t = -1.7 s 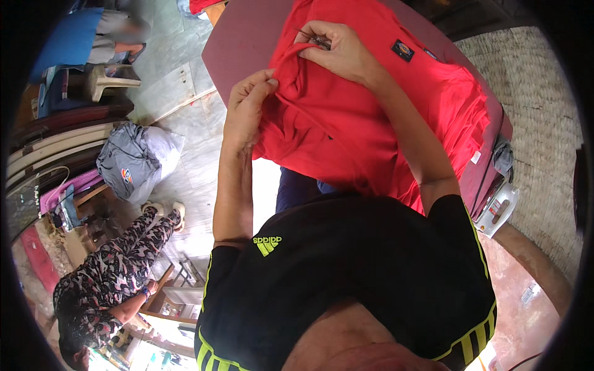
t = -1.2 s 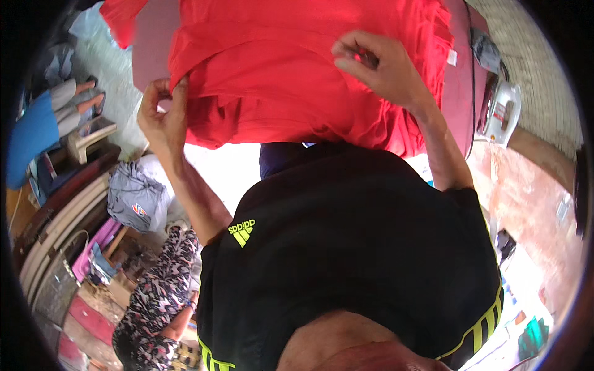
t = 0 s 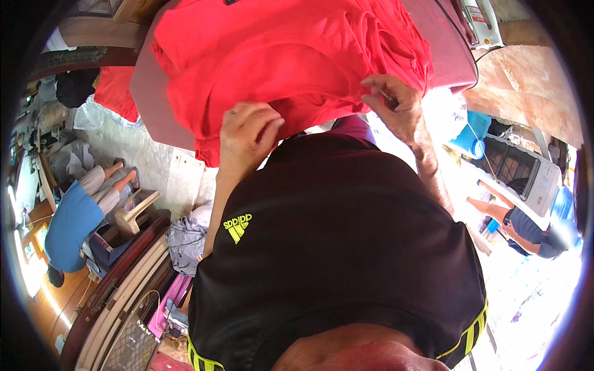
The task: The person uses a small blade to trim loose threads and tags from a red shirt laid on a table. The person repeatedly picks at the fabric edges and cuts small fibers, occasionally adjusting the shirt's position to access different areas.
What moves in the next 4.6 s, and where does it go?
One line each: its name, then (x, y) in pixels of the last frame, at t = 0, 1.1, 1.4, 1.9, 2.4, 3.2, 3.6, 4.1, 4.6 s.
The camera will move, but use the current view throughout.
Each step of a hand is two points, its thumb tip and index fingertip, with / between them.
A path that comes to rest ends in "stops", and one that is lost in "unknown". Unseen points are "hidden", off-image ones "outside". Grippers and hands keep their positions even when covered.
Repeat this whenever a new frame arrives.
red shirts: (283, 65) (300, 32) (299, 40) (313, 38) (333, 36) (330, 23) (316, 30) (311, 30) (307, 32)
small metal thread snips: (388, 97) (429, 48) (434, 47) (408, 52) (387, 48) (380, 51) (381, 58) (384, 61) (386, 58)
left hand: (279, 124)/(276, 112) (321, 68)/(324, 50) (319, 70)/(324, 54) (309, 62)/(318, 47) (305, 55)/(308, 44) (302, 61)/(306, 50) (303, 64)/(305, 52) (301, 64)/(306, 51) (308, 64)/(311, 49)
right hand: (362, 100)/(361, 84) (410, 42)/(406, 45) (418, 41)/(415, 43) (392, 41)/(390, 38) (375, 39)/(374, 39) (365, 42)/(364, 43) (366, 51)/(366, 49) (369, 53)/(368, 51) (369, 52)/(370, 52)

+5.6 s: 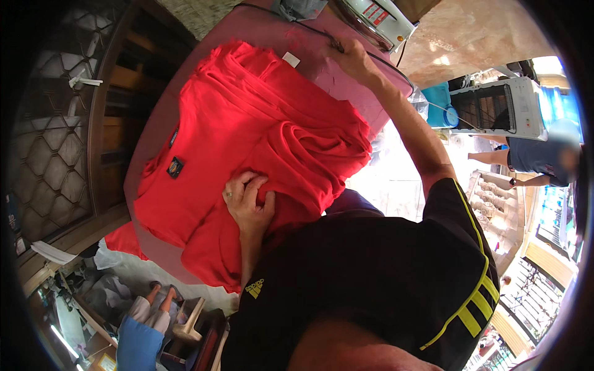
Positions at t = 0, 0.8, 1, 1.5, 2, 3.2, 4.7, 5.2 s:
small metal thread snips: (336, 45) (306, 36) (308, 40) (331, 56) (431, 134) (424, 149) (436, 108) (330, 78)
left hand: (264, 192)/(263, 181) (261, 199)/(261, 186) (261, 202)/(261, 188) (258, 198)/(257, 184) (263, 195)/(260, 183) (258, 195)/(257, 182) (260, 197)/(259, 185) (277, 196)/(273, 184)
right hand: (320, 50)/(324, 48) (305, 39)/(300, 31) (307, 44)/(303, 37) (330, 61)/(331, 56) (417, 134)/(421, 121) (409, 147)/(409, 137) (423, 108)/(423, 105) (313, 88)/(308, 79)

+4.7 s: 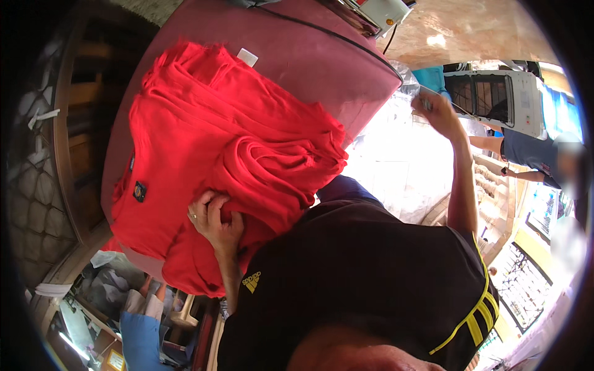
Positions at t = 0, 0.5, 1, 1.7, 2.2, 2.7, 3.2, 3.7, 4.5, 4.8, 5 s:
red shirts: (221, 165) (213, 177) (196, 226) (191, 223) (187, 227) (186, 224) (187, 223) (184, 224) (186, 224) (190, 220) (194, 213)
small metal thread snips: (427, 105) (297, 77) (221, 142) (137, 210) (134, 210) (133, 208) (133, 206) (133, 207) (133, 211) (129, 209) (127, 207)
left hand: (228, 208)/(225, 198) (244, 207)/(238, 197) (203, 266)/(193, 265) (151, 259)/(151, 256) (164, 247)/(159, 247) (162, 253)/(157, 256) (155, 270)/(152, 271) (151, 275)/(146, 275) (152, 270)/(149, 271) (176, 268)/(165, 272) (188, 281)/(180, 286)
right hand: (412, 104)/(412, 100) (276, 89)/(270, 78) (202, 157)/(192, 147) (140, 224)/(138, 220) (139, 220)/(137, 218) (139, 217)/(136, 214) (138, 215)/(136, 214) (139, 216)/(136, 215) (139, 220)/(137, 220) (135, 219)/(134, 217) (133, 216)/(131, 214)

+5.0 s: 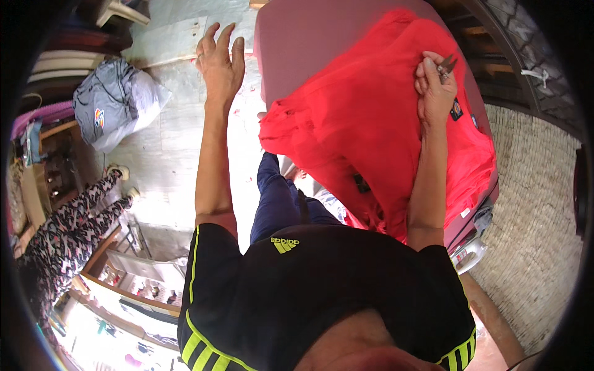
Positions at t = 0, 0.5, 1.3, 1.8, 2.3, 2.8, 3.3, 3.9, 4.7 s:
red shirts: (390, 125) (383, 125) (381, 123) (380, 126) (366, 122) (363, 118) (359, 118) (357, 120) (368, 99)
small metal thread snips: (445, 69) (448, 66) (452, 68) (446, 62) (318, 85) (311, 94) (350, 100) (343, 85) (343, 149)
left hand: (251, 43)/(244, 24) (267, 114)/(266, 87) (226, 84)/(229, 84) (275, 92)/(275, 90) (276, 86)/(277, 85) (266, 81)/(266, 79) (276, 128)/(275, 108) (274, 113)/(271, 111) (283, 142)/(272, 126)
right hand: (426, 58)/(424, 52) (430, 57)/(428, 50) (433, 58)/(432, 52) (425, 53)/(426, 44) (321, 86)/(326, 79) (317, 93)/(321, 86) (344, 116)/(335, 89) (333, 108)/(327, 79) (341, 144)/(334, 131)

